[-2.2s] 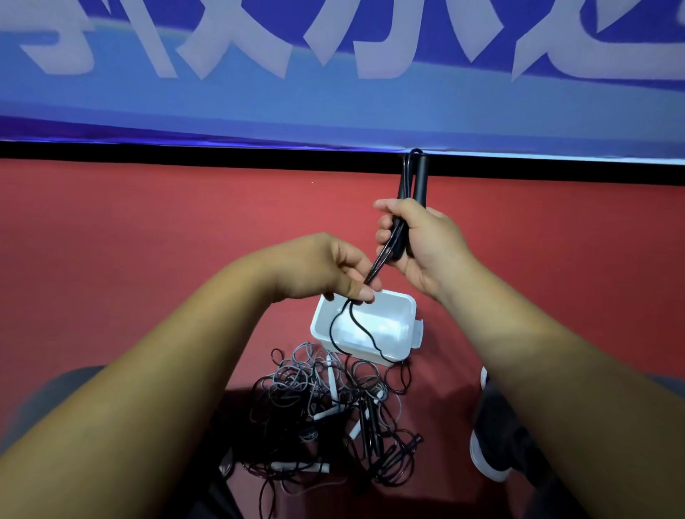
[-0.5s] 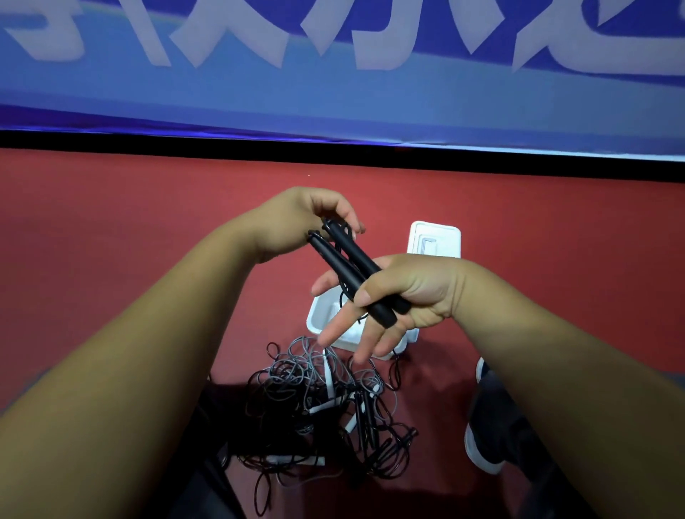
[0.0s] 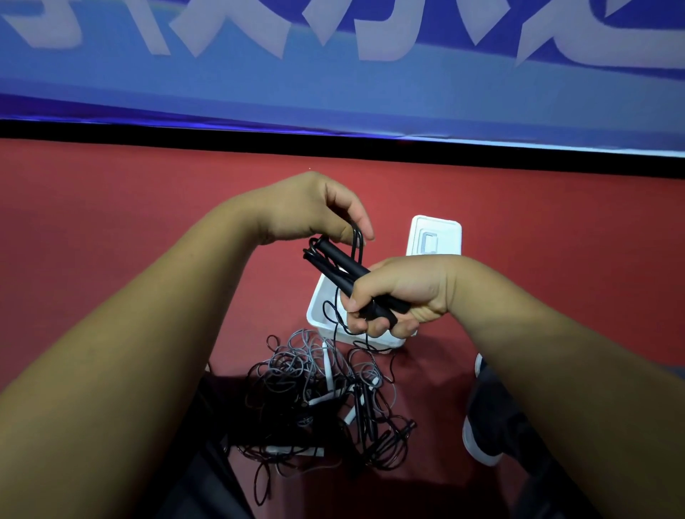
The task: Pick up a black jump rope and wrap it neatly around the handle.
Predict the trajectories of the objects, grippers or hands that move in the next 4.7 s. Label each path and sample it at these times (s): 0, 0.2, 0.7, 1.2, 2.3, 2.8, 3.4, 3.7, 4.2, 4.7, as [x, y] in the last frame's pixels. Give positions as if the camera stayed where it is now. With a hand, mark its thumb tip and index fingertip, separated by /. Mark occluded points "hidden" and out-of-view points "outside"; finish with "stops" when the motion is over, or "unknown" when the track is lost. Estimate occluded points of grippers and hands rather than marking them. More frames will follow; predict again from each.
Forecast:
black jump rope: [355, 281] [360, 282] [374, 239] [388, 227] [372, 231] [396, 219] [414, 212] [408, 211] [381, 219] [362, 281]
left hand: [353, 239]/[367, 232] [354, 242]/[369, 242] [349, 241]/[359, 232] [366, 226]/[359, 225] [361, 189]/[353, 198] [352, 225]/[354, 226] [367, 221]/[378, 208] [359, 249]/[366, 236] [354, 260]/[348, 270] [335, 257]/[352, 258]
right hand: [353, 313]/[355, 314] [349, 307]/[349, 309] [354, 262]/[360, 253] [376, 217]/[376, 233] [360, 228]/[356, 233] [382, 203]/[383, 226] [404, 192]/[396, 219] [395, 202]/[396, 220] [371, 237]/[378, 240] [370, 308]/[341, 302]

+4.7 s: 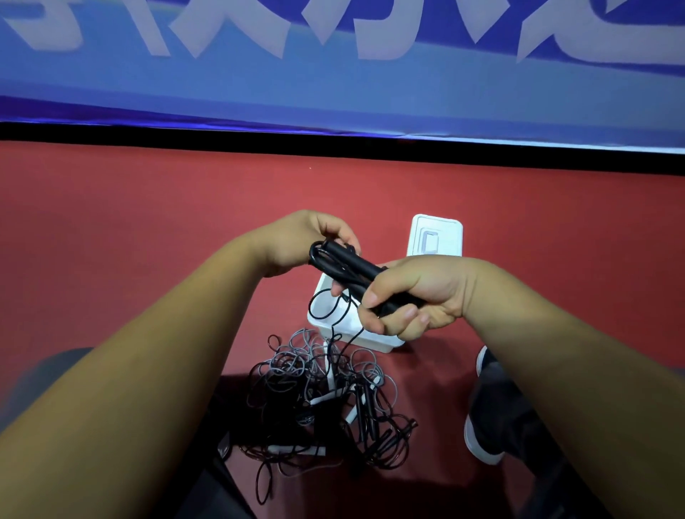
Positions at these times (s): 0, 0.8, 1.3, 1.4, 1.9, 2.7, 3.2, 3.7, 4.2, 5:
black jump rope: [362, 280] [373, 270] [382, 244] [382, 243] [391, 229] [406, 224] [412, 224] [406, 220] [422, 211] [385, 269]
left hand: [334, 257]/[351, 257] [345, 241]/[369, 239] [358, 242]/[351, 230] [364, 252]/[354, 231] [348, 246]/[333, 240] [336, 253]/[338, 240] [347, 243]/[356, 237] [352, 271]/[374, 250] [364, 243]/[377, 260] [340, 251]/[366, 248]
right hand: [369, 308]/[341, 302] [361, 290]/[362, 284] [375, 209]/[365, 256] [375, 215]/[367, 253] [383, 225]/[383, 234] [400, 218]/[402, 227] [406, 219]/[406, 225] [397, 215]/[399, 227] [416, 202]/[418, 217] [378, 277]/[356, 292]

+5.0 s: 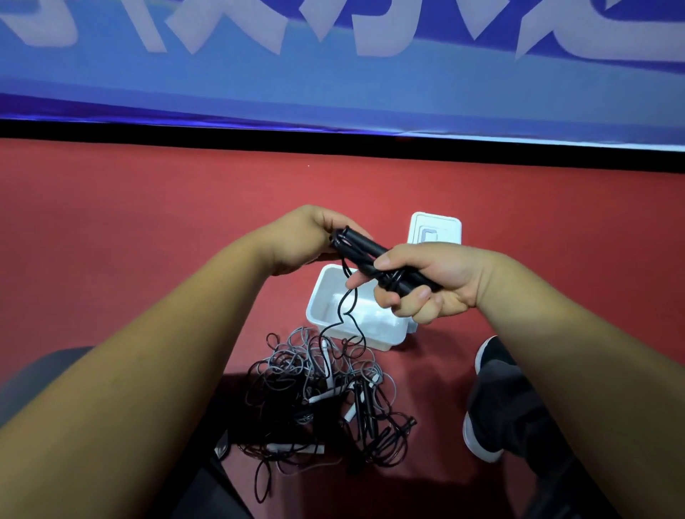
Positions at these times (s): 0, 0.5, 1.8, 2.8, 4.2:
black jump rope: [383, 266] [374, 282] [425, 213] [418, 210] [383, 234]
left hand: [338, 249]/[364, 245] [353, 243]/[380, 233] [348, 267]/[327, 268] [372, 221]/[380, 230] [367, 188]/[363, 213]
right hand: [376, 275]/[354, 290] [370, 296]/[375, 296] [422, 196]/[419, 218] [411, 191]/[408, 218] [372, 223]/[366, 250]

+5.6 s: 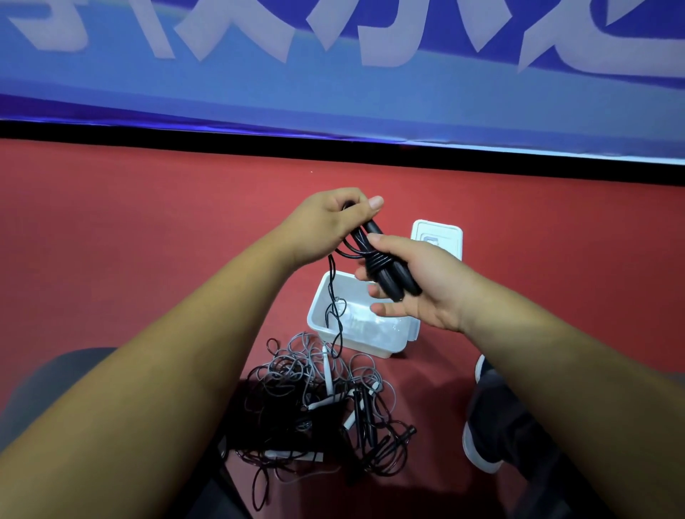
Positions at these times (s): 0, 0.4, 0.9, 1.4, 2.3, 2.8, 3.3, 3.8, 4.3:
black jump rope: [380, 256] [404, 227] [410, 220] [395, 222] [382, 286] [398, 252] [399, 245] [401, 242] [380, 257]
left hand: [380, 201]/[367, 225] [370, 226]/[373, 247] [368, 217]/[372, 226] [365, 258]/[369, 249] [357, 246]/[370, 244] [348, 251]/[354, 252] [367, 255]/[367, 254] [356, 262]/[367, 262] [353, 262]/[356, 267]
right hand: [367, 240]/[357, 260] [397, 213]/[392, 234] [405, 204]/[398, 227] [388, 210]/[388, 231] [371, 292]/[374, 295] [385, 249]/[393, 259] [398, 206]/[388, 246] [394, 227]/[385, 246] [372, 239]/[355, 274]

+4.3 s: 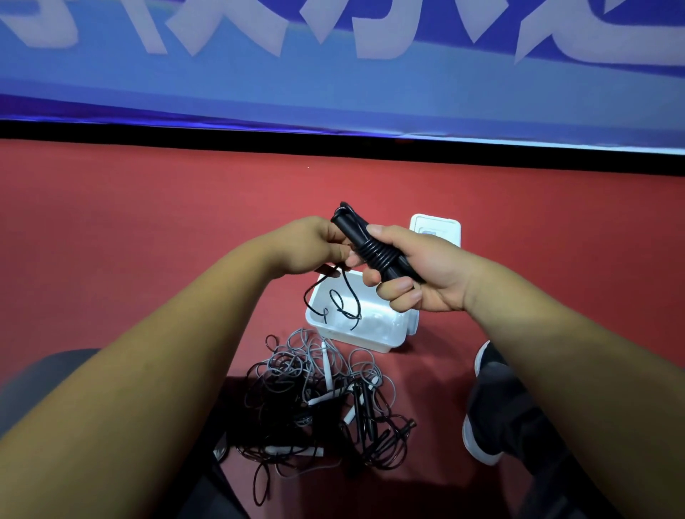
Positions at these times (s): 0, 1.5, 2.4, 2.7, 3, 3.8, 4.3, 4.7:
black jump rope: [376, 250] [393, 245] [386, 242] [377, 267] [374, 294] [390, 251] [402, 235] [390, 249]
left hand: [349, 256]/[352, 261] [359, 242]/[346, 248] [345, 249]/[344, 254] [333, 250]/[350, 252] [344, 248]/[355, 245] [361, 254]/[356, 245] [364, 217]/[364, 233] [348, 247]/[355, 246]
right hand: [367, 233]/[351, 268] [388, 214]/[377, 246] [375, 219]/[367, 249] [363, 246]/[341, 269] [354, 278]/[351, 291] [391, 207]/[372, 252] [400, 195]/[379, 230] [378, 217]/[357, 255]

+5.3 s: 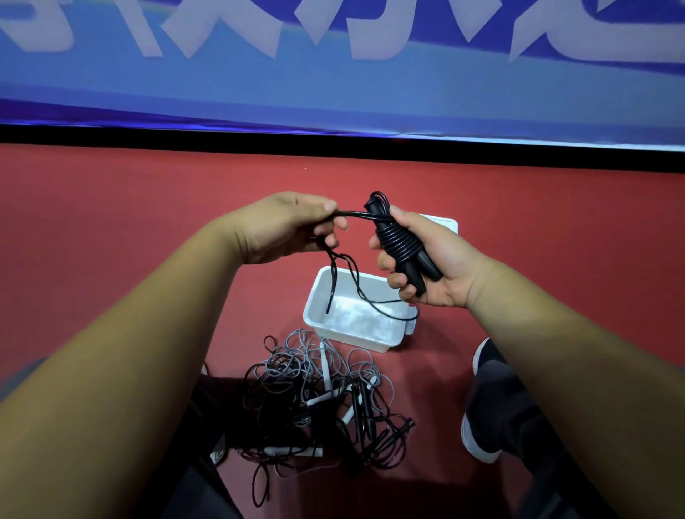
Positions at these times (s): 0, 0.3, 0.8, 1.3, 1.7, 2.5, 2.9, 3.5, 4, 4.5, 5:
black jump rope: [399, 242] [395, 245] [390, 262] [382, 299] [388, 277] [393, 249] [401, 250] [394, 252] [384, 300] [389, 291] [390, 273]
left hand: [335, 206]/[346, 229] [335, 252]/[345, 251] [337, 244]/[350, 255] [349, 252]/[364, 248] [341, 253]/[354, 240] [353, 242]/[351, 246] [346, 231]/[363, 237] [344, 248]/[347, 259] [340, 262]/[354, 259] [335, 256]/[364, 238] [353, 258]/[346, 255]
right hand: [388, 209]/[371, 249] [384, 213]/[369, 251] [374, 234]/[362, 272] [353, 283]/[353, 292] [369, 249]/[371, 265] [390, 202]/[377, 246] [392, 209]/[378, 240] [376, 216]/[362, 248] [353, 281]/[329, 304] [357, 277]/[361, 282] [368, 237]/[368, 256]

